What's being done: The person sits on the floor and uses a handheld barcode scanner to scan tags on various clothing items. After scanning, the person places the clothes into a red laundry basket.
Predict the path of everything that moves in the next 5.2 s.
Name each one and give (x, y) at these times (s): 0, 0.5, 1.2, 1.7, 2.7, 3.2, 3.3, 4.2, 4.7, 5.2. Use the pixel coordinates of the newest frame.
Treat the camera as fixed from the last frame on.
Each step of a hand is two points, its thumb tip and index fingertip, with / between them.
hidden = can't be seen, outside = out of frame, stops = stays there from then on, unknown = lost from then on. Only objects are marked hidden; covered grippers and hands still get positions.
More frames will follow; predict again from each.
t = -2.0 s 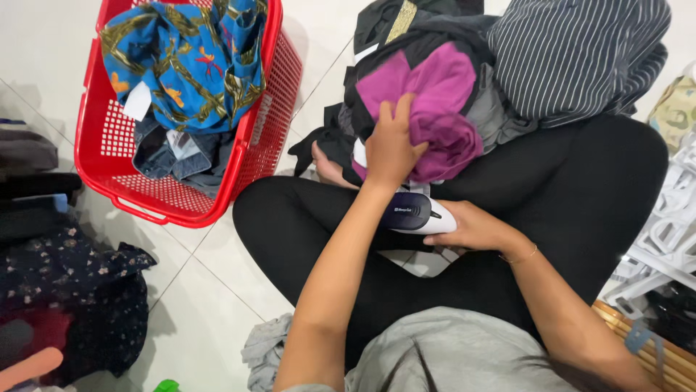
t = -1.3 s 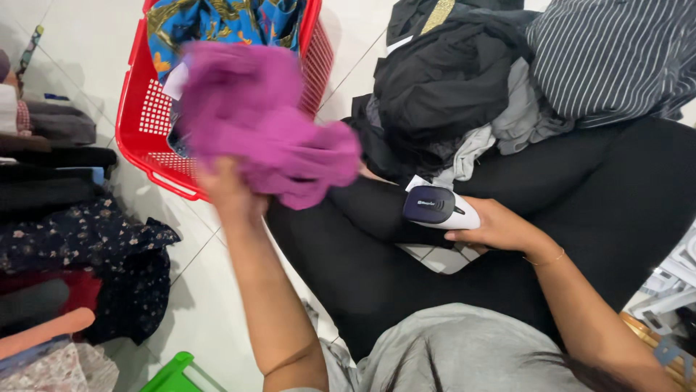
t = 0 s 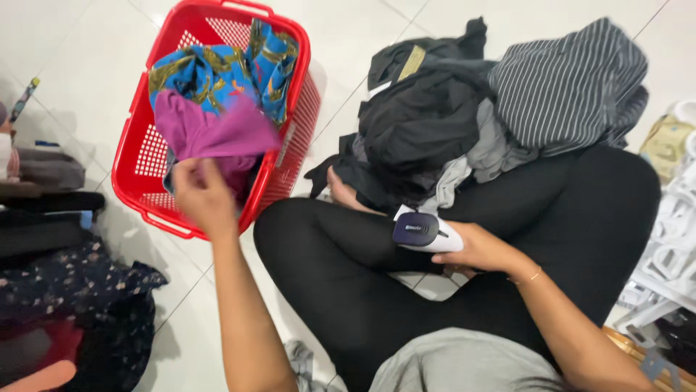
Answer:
white and navy barcode scanner: (426, 233) (430, 230) (439, 222) (492, 198) (496, 196) (495, 192) (495, 195) (449, 188) (448, 195) (448, 198)
magenta garment: (215, 136) (200, 140) (233, 152) stops
black garment: (421, 118) (421, 118) (421, 118) (429, 119) (404, 133) (401, 130) (401, 130) (400, 126) stops
left hand: (210, 168)/(204, 170) (264, 163)/(245, 140) (333, 150)/(305, 120) (404, 168)/(399, 144) (370, 136)/(353, 129) (406, 223)/(397, 210) (400, 217)/(398, 210) (401, 185)/(408, 176) (399, 182)/(401, 166) (400, 180)/(399, 166)
right hand: (435, 275)/(434, 248) (432, 262)/(435, 245) (440, 253)/(439, 233) (483, 206)/(473, 190) (492, 206)/(480, 189) (492, 204)/(479, 186) (489, 206)/(478, 187) (441, 203)/(438, 205) (433, 227)/(446, 212) (430, 233)/(445, 221)

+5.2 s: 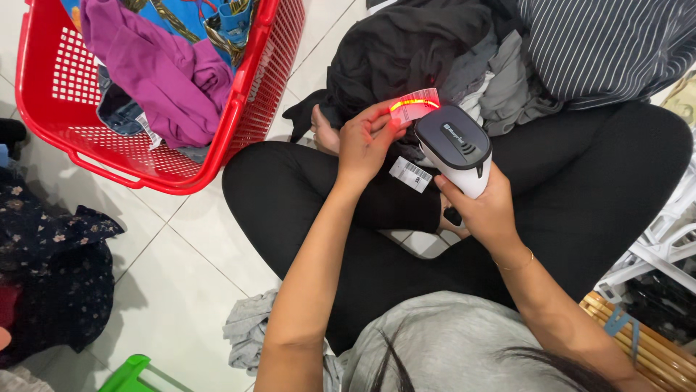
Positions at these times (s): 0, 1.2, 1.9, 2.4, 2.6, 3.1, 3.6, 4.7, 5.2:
white and navy barcode scanner: (457, 150) (478, 149) (470, 150) (469, 149) (464, 154) (464, 156) (468, 151) (439, 163) (449, 166)
black garment: (402, 54) (405, 54) (377, 46) (231, 68) (177, 76) (168, 83) (147, 86) stops
black garment: (323, 107) (323, 107) (323, 107) (323, 107) (323, 107) (323, 107) (323, 107) (345, 108) (340, 108)
left hand: (403, 124)/(402, 106) (261, 61)/(261, 56) (336, 76)/(311, 32) unknown
right hand: (432, 190)/(449, 177) (461, 180)/(470, 173) (456, 181)/(463, 177) (454, 181)/(461, 178) (449, 184)/(459, 182) (450, 184)/(461, 182) (452, 183)/(462, 178) (432, 201)/(446, 173) (439, 203)/(454, 178)

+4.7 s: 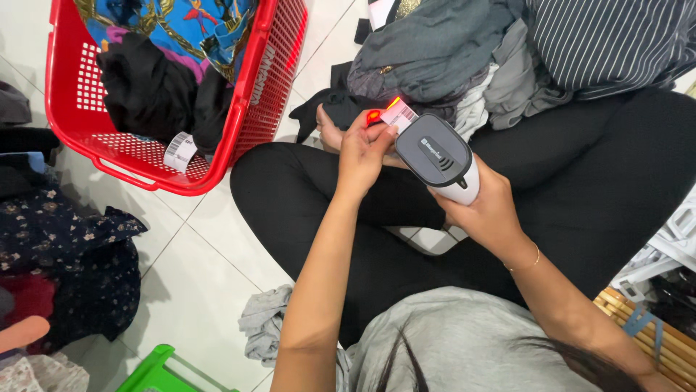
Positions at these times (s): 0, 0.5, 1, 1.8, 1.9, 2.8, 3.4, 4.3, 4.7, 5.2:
white and navy barcode scanner: (438, 158) (448, 161) (457, 164) (478, 144) (477, 142) (481, 140) stops
black garment: (343, 107) (338, 107) (335, 104) (333, 107) (331, 109) outside outside (345, 104) (336, 113) (348, 91)
left hand: (396, 133)/(393, 116) (385, 128)/(384, 114) (371, 119)/(363, 107) (340, 134)/(317, 117) (327, 132)/(319, 128) outside outside (396, 83)/(330, 49) (365, 104)/(328, 79) (348, 98)/(348, 74)
right hand: (432, 196)/(445, 168) (439, 198)/(453, 173) (451, 200)/(464, 175) (463, 176)/(479, 170) (462, 178)/(478, 172) (468, 174)/(476, 167) stops

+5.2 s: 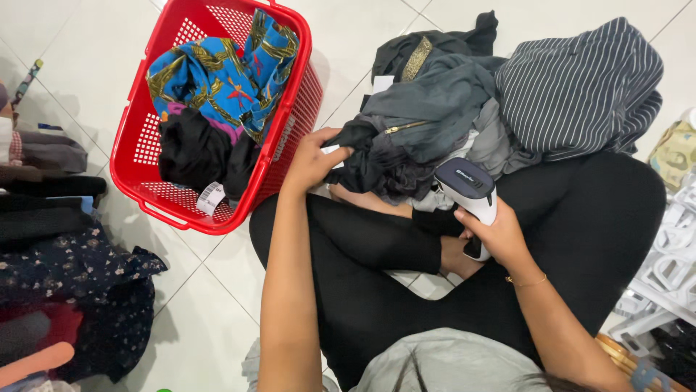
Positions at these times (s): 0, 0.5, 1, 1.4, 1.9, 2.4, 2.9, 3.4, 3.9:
white and navy barcode scanner: (469, 192) (466, 194) (470, 192) (467, 194) (461, 195) (453, 194) (464, 193) (427, 182) (425, 172)
black garment: (353, 152) (142, 142) (157, 112) (206, 116) stops
slate grey-green garment: (435, 106) (435, 106) (435, 106) (435, 106) (435, 106) (443, 98) (447, 104) stops
left hand: (354, 158)/(354, 140) (130, 166)/(74, 139) (150, 108)/(131, 101) (242, 128)/(220, 112) (375, 83)/(363, 62) (386, 112)/(386, 111) (383, 142)/(393, 134) (390, 154)/(383, 132) (389, 151)/(382, 134)
right hand: (456, 219)/(464, 215) (455, 220)/(465, 217) (456, 219)/(464, 219) (454, 222)/(464, 218) (449, 223)/(462, 213) (442, 227)/(454, 212) (452, 223)/(462, 216) (420, 218)/(437, 189) (420, 208)/(434, 180)

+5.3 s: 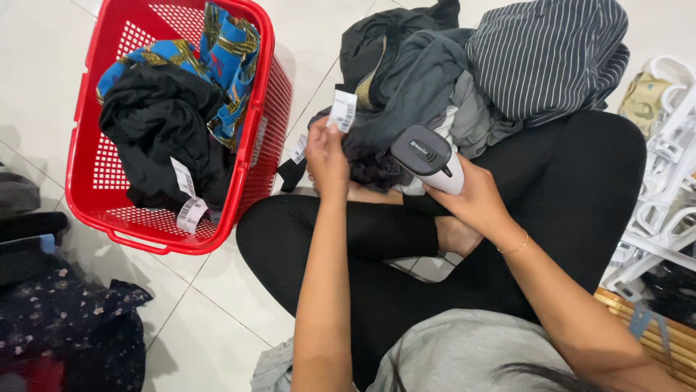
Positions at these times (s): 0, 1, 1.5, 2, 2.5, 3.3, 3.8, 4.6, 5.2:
white and navy barcode scanner: (427, 159) (465, 156) (459, 161) (456, 160) (458, 162) (462, 159) (460, 161) (449, 167) (428, 162)
slate grey-green garment: (408, 93) (349, 140) (348, 140) (206, 119) (38, 150) (158, 182) (163, 188) stops
purple-grey garment: (375, 169) (375, 169) (375, 169) (375, 169) (375, 169) (375, 169) (375, 169) (386, 131) (382, 127)
left hand: (335, 133)/(336, 123) (363, 144)/(314, 105) (353, 145)/(333, 120) (200, 137)/(139, 110) outside (200, 143)/(144, 131) (303, 140)/(305, 135) (376, 150)/(385, 135) (377, 158)/(379, 129)
right hand: (423, 196)/(439, 169) (454, 188)/(461, 182) (448, 189)/(453, 184) (446, 188)/(450, 184) (450, 189)/(453, 184) (449, 186)/(453, 181) (449, 186)/(454, 183) (441, 198)/(446, 189) (421, 196)/(433, 186)

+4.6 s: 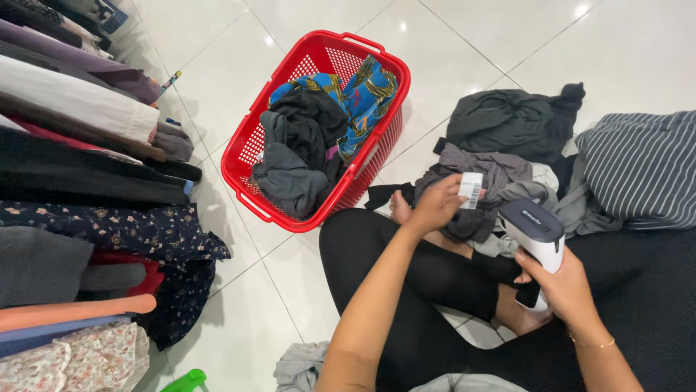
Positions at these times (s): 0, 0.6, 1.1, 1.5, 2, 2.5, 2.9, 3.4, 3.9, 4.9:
white and navy barcode scanner: (535, 236) (516, 223) (517, 227) (517, 234) (516, 239) (560, 238) (561, 235) (554, 238) (548, 237) (546, 238)
purple-grey garment: (484, 185) (475, 180) (476, 184) (484, 182) (486, 182) (476, 183) (473, 189) (459, 180) (357, 90) (335, 99)
left hand: (469, 199)/(481, 189) (466, 207)/(476, 183) (464, 205)/(472, 179) (465, 204)/(474, 182) (453, 186)/(458, 170) (383, 155)/(393, 157) (476, 220)/(461, 166) (454, 182)/(437, 169) (345, 98)/(313, 57) (447, 146)/(439, 126)
right hand: (519, 262)/(526, 257) (500, 252)/(514, 247) (502, 257)/(515, 249) (496, 266)/(514, 254) (503, 267)/(522, 256) (536, 256)/(544, 258) (538, 254)/(543, 246) (535, 256)/(539, 250) (530, 257)/(533, 254) (526, 256)/(532, 254)

